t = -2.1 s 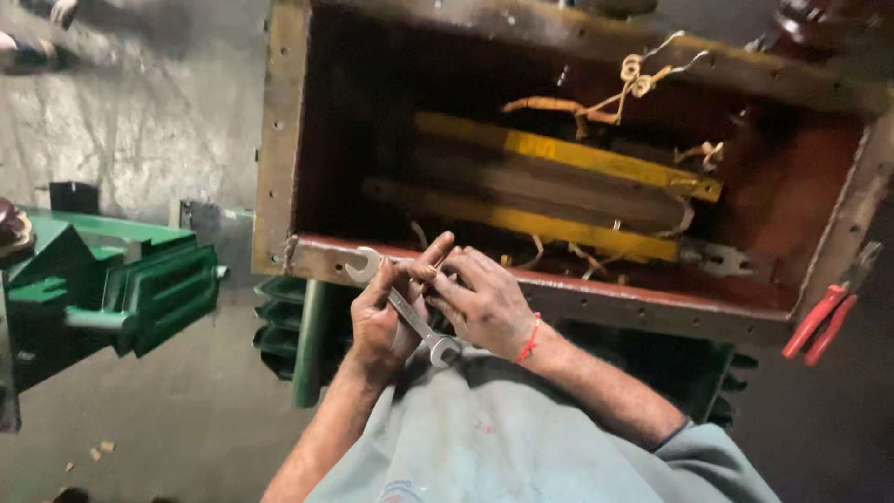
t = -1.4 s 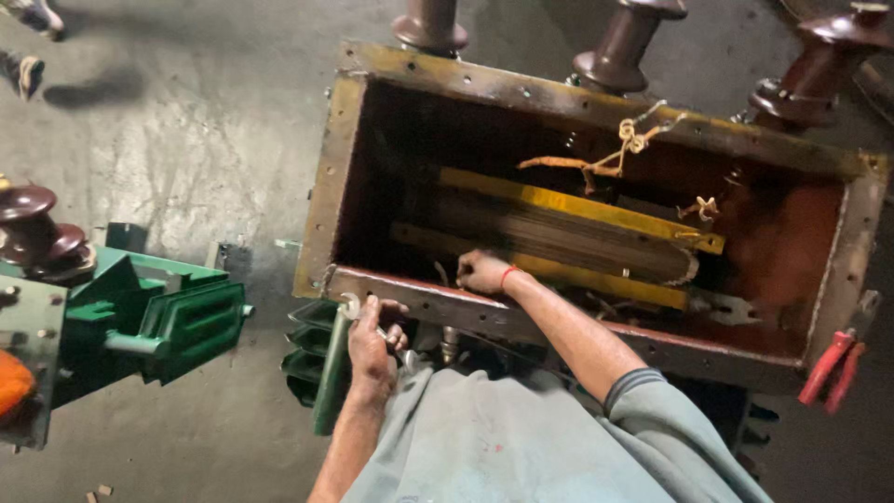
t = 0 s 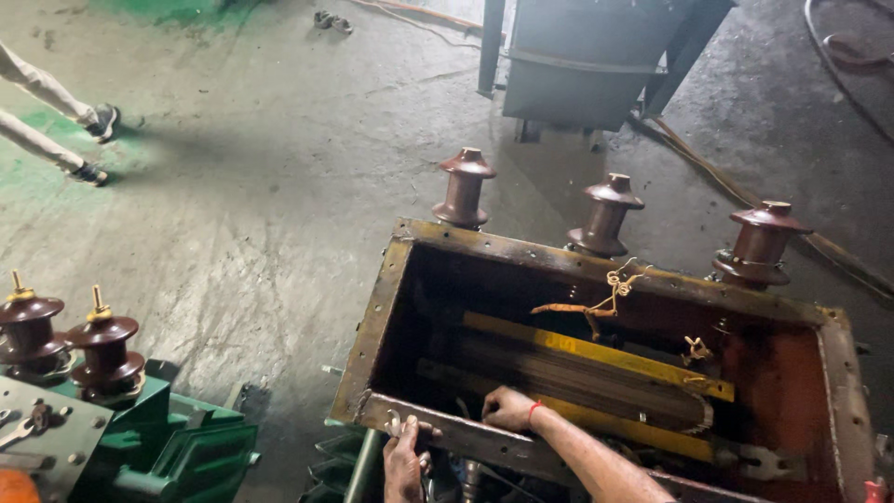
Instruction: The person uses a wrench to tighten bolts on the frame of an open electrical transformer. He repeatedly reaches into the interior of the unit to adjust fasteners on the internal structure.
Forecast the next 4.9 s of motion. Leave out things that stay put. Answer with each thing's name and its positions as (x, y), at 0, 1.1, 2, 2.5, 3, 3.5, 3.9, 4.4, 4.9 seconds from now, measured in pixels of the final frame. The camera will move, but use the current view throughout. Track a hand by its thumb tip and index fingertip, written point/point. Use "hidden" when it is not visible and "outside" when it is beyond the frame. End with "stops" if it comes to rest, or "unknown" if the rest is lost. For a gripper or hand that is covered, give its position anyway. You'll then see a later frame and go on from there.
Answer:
silver double open-ended wrench: (415, 456) (413, 454) (411, 457) (412, 458) (412, 456) (414, 452) (413, 452) (399, 486) (441, 451)
left hand: (408, 419)/(427, 430) (408, 419)/(424, 432) (406, 420)/(423, 433) (407, 420)/(424, 433) (407, 419)/(423, 431) (410, 416)/(426, 430) (408, 412)/(426, 426) (396, 442)/(413, 455) (425, 412)/(446, 421)
right hand: (482, 425)/(485, 419) (473, 423)/(484, 421) (475, 424)/(484, 423) (478, 426)/(482, 422) (477, 426)/(484, 422) (472, 421)/(487, 420) (474, 417)/(481, 419) (458, 450)/(479, 445) (492, 436)/(485, 409)

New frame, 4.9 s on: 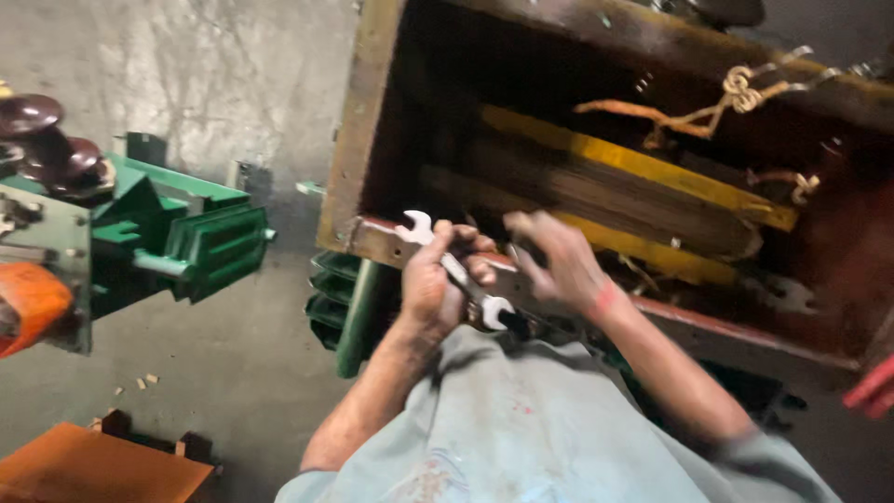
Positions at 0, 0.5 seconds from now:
silver double open-ended wrench: (458, 272) (523, 259)
left hand: (440, 229)/(465, 241) (526, 219)/(540, 231)
right hand: (519, 255)/(513, 226) (531, 288)/(534, 265)

